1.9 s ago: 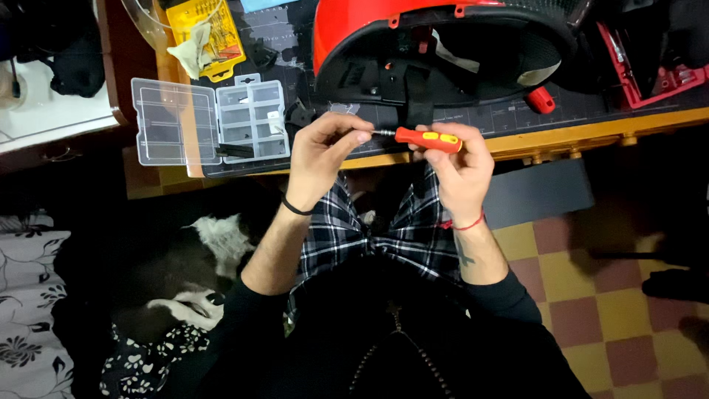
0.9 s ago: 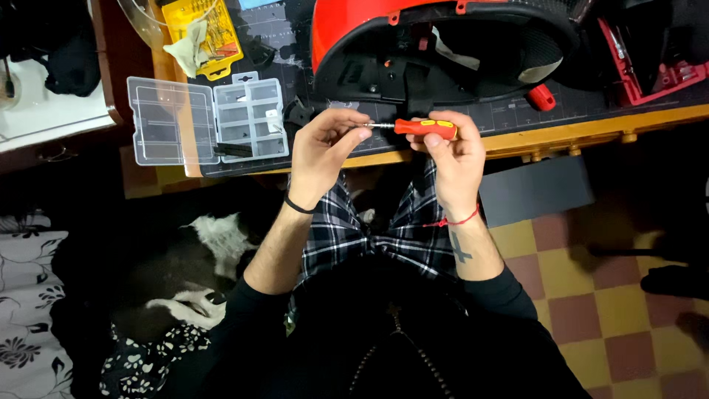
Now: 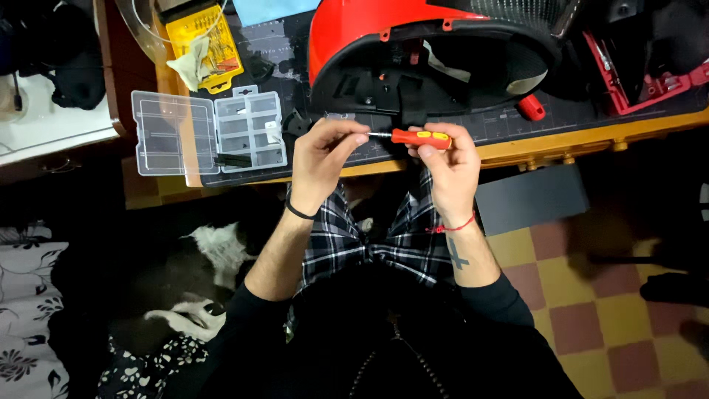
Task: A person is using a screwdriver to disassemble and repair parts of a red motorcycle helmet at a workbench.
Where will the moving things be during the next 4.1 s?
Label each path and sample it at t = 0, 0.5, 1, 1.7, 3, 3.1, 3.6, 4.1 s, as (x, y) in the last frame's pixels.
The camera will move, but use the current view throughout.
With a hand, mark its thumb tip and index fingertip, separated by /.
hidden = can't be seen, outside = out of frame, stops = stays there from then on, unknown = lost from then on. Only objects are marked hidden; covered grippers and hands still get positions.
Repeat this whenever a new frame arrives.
red and yellow screwdriver: (413, 137) (412, 133) (419, 125) (439, 112) hidden hidden hidden hidden
left hand: (368, 134)/(366, 124) (368, 137)/(367, 126) (354, 123)/(353, 108) (350, 83)/(321, 15) (353, 114)/(321, 45) (352, 114)/(320, 45) (345, 106)/(318, 40) (343, 101)/(311, 39)
right hand: (425, 143)/(431, 125) (427, 139)/(428, 122) (437, 130)/(436, 115) (453, 119)/(459, 105) (415, 85)/(419, 82) (415, 85)/(419, 81) (409, 73)/(405, 77) (387, 69)/(377, 82)

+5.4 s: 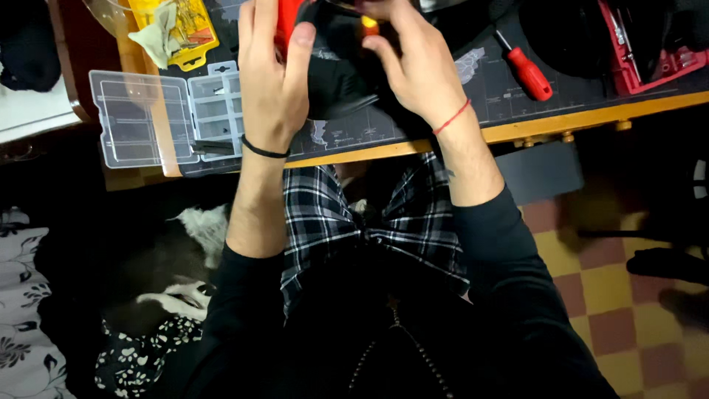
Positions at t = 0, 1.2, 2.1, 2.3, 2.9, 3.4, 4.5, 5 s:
red and black motorcycle helmet: (393, 28) (409, 12) (411, 9) (411, 10) (410, 9) (409, 11) (419, 11) (423, 9)
left hand: (304, 27)/outside (331, 63)/outside (327, 65)/outside (327, 62)/outside (322, 66)/outside (318, 66)/outside (338, 73)/outside (341, 76)/outside
right hand: (373, 34)/(375, 8) (349, 34)/(358, 26) (360, 29)/(357, 37) (375, 31)/(367, 38) (362, 29)/(362, 44) (361, 23)/(376, 36) (386, 28)/(384, 34) (389, 34)/(387, 50)

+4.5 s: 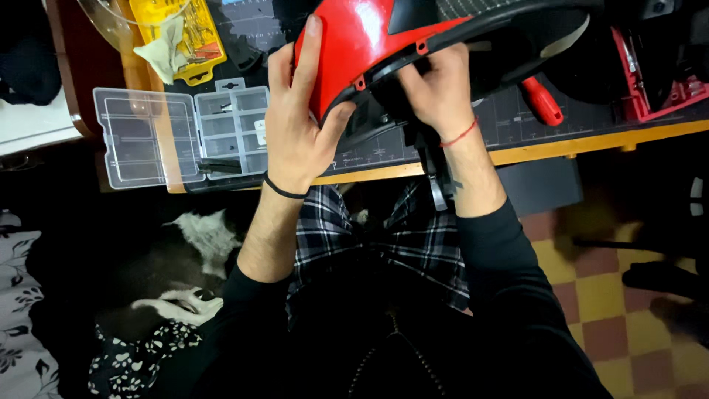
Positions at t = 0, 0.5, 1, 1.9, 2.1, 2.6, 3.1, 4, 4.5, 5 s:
red and black motorcycle helmet: (438, 47) (443, 47) (444, 50) (443, 51) (446, 49) (443, 47) (440, 52) (431, 53) (411, 59) (420, 67)
left hand: (353, 106)/(311, 27) (356, 109)/(319, 26) (357, 105)/(319, 24) (358, 112)/(322, 30) (362, 112)/(323, 28) (357, 107)/(318, 26) (356, 111)/(316, 27) (338, 94)/(303, 14) (323, 62)/(305, 17) (334, 85)/(305, 21)
right hand: (398, 53)/(395, 59) (401, 58)/(398, 73) (400, 50)/(407, 71) (385, 63)/(397, 61) (396, 63)/(399, 59) (397, 73)/(384, 87) (390, 64)/(386, 73) (393, 65)/(376, 48) (381, 62)/(365, 42) (397, 64)/(370, 48)

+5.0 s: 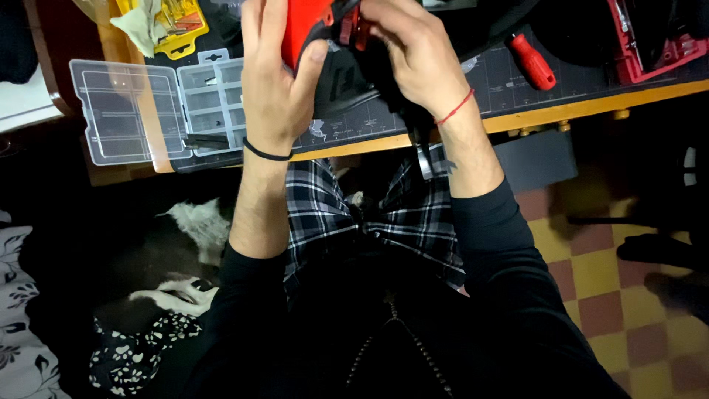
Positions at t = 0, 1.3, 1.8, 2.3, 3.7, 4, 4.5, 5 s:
red and black motorcycle helmet: (410, 29) (420, 13) (427, 13) (423, 19) (437, 30) stops
red and yellow screwdriver: hidden (378, 12) (375, 22) (411, 38) (454, 107) (460, 111) (472, 114) (476, 113)
left hand: (320, 43)/outside (332, 51)/outside (332, 65)/outside (327, 72)/outside (379, 173)/(363, 114) (360, 85)/(365, 39) (348, 60)/(347, 44) (353, 84)/(356, 75)
right hand: (386, 26)/(358, 9) (349, 27)/outside (359, 30)/(359, 39) (384, 43)/(411, 33) (453, 117)/(469, 100) (461, 117)/(476, 109) (474, 119)/(488, 111) (478, 119)/(491, 110)

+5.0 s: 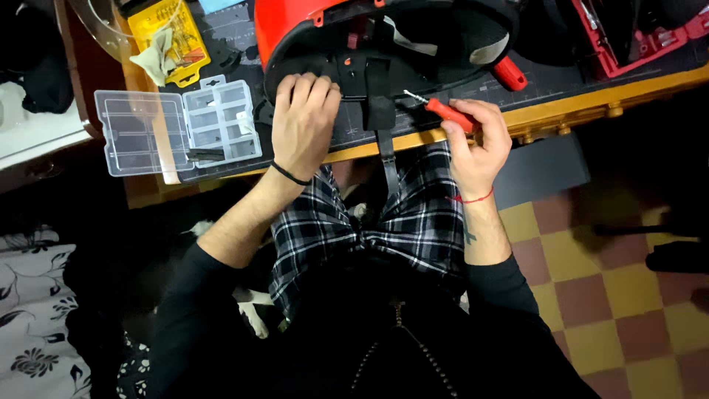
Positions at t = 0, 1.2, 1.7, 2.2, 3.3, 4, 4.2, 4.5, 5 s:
red and black motorcycle helmet: (385, 40) (385, 40) (385, 40) (385, 40) (385, 40) (385, 40) (385, 40) (385, 40) (366, 31)
red and yellow screwdriver: (442, 111) (439, 111) (444, 113) (442, 115) (436, 113) (434, 114) (427, 111) (423, 110) (445, 106)
left hand: (330, 94)/(333, 86) (331, 63)/(327, 67) (336, 61)/(332, 62) (327, 74)/(330, 52) (337, 63)/(331, 54) (332, 85)/(336, 78) (315, 102)/(307, 109) (321, 54)/outside (290, 69)/(249, 3)
right hand: (445, 116)/(456, 107) (445, 117)/(455, 106) (448, 119)/(460, 110) (445, 121)/(457, 111) (442, 120)/(452, 110) (439, 116)/(450, 105) (431, 116)/(441, 106) (427, 115)/(437, 104) (460, 113)/(459, 102)

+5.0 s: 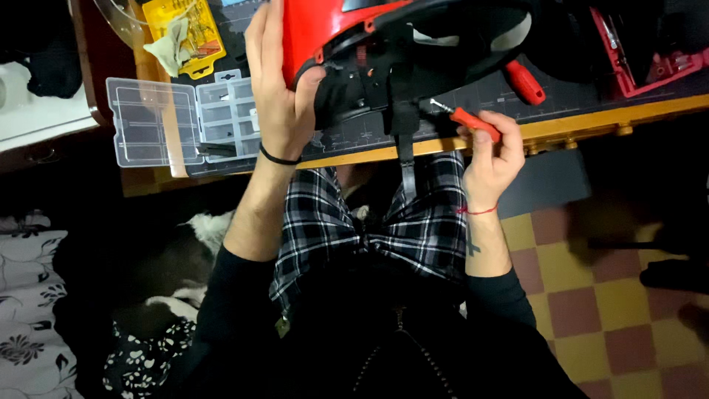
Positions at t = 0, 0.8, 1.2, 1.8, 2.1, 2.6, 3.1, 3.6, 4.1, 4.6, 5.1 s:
red and black motorcycle helmet: (401, 42) (389, 51) (378, 49) (395, 44) (380, 49) (369, 56) (377, 54) (373, 54) (382, 54) (381, 56) (375, 56)
red and yellow screwdriver: (466, 120) (481, 110) (470, 86) (515, 72) (506, 76) (508, 80) (514, 89) (530, 77) (554, 142) (509, 143) (500, 140)
left hand: (321, 76)/(283, 5) (295, 99)/(266, 49) (298, 106)/(263, 67) (350, 121)/(305, 86) (319, 99)/(259, 50) (344, 115)/(341, 91) (363, 107)/(358, 91) (322, 100)/(243, 60) (333, 106)/(251, 65) (328, 98)/(244, 62) (331, 101)/(245, 66)
right hand: (482, 128)/(481, 117) (480, 114)/(468, 111) (418, 88)/(455, 71) (474, 69)/(500, 77) (465, 76)/(495, 79) (468, 56)/(488, 77) (477, 50)/(501, 81) (481, 49)/(514, 71) (503, 123)/(540, 132) (473, 123)/(495, 140) (477, 116)/(489, 135)

